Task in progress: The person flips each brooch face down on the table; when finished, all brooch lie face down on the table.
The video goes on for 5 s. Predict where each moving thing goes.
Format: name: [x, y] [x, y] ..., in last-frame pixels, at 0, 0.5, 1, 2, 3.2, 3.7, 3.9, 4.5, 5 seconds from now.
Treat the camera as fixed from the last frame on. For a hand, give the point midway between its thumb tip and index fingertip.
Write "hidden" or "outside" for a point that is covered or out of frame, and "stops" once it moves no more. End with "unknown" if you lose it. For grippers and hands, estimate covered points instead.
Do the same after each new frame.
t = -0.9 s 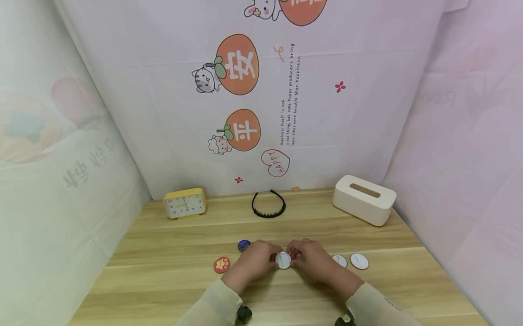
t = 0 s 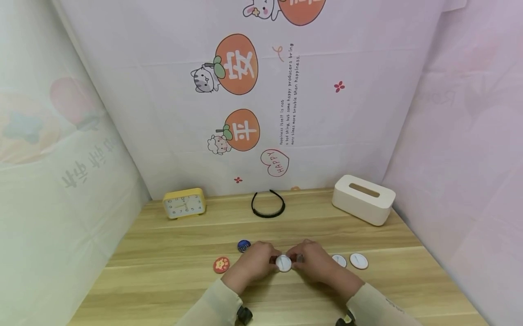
red brooch with yellow figure: hidden hidden hidden [249, 270] [261, 265] [264, 264] stops
left hand: [287, 267] [284, 269] [284, 266] [259, 272] [266, 266] [268, 267] stops
right hand: [293, 262] [293, 263] [293, 263] [294, 262] [291, 256] [279, 261] [276, 264] stops

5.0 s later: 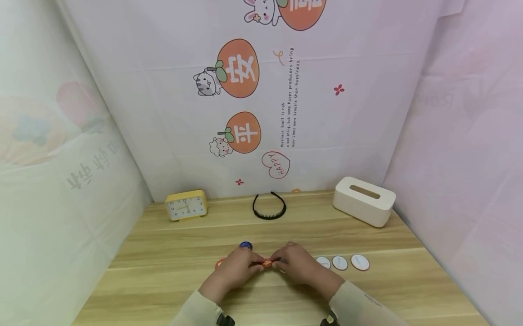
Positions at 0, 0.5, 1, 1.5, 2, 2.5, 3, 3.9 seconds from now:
left hand: [272, 266] [270, 260] [268, 261] [269, 265] [269, 267] [266, 262] [251, 248] [253, 255]

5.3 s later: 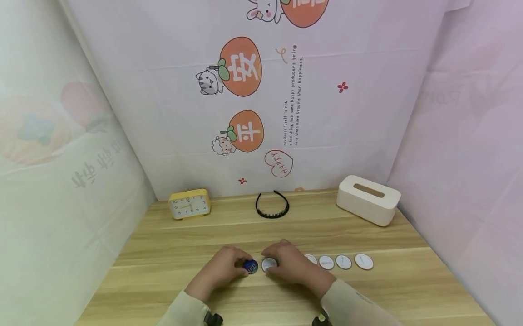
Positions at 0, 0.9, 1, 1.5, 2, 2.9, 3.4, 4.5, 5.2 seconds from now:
left hand: [255, 266] [254, 272] [254, 272] [254, 269] [254, 261] [256, 268] [255, 269] [234, 260] [231, 268]
right hand: [269, 263] [257, 270] [257, 270] [259, 268] [260, 261] [261, 268] stops

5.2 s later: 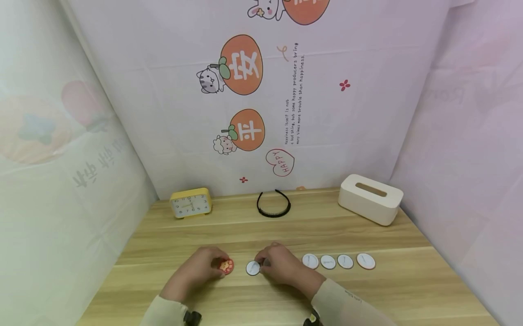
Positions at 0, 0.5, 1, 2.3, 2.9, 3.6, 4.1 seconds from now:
right hand: [262, 267] [262, 267] [252, 265] [241, 272] [241, 270] [242, 261] [241, 266]

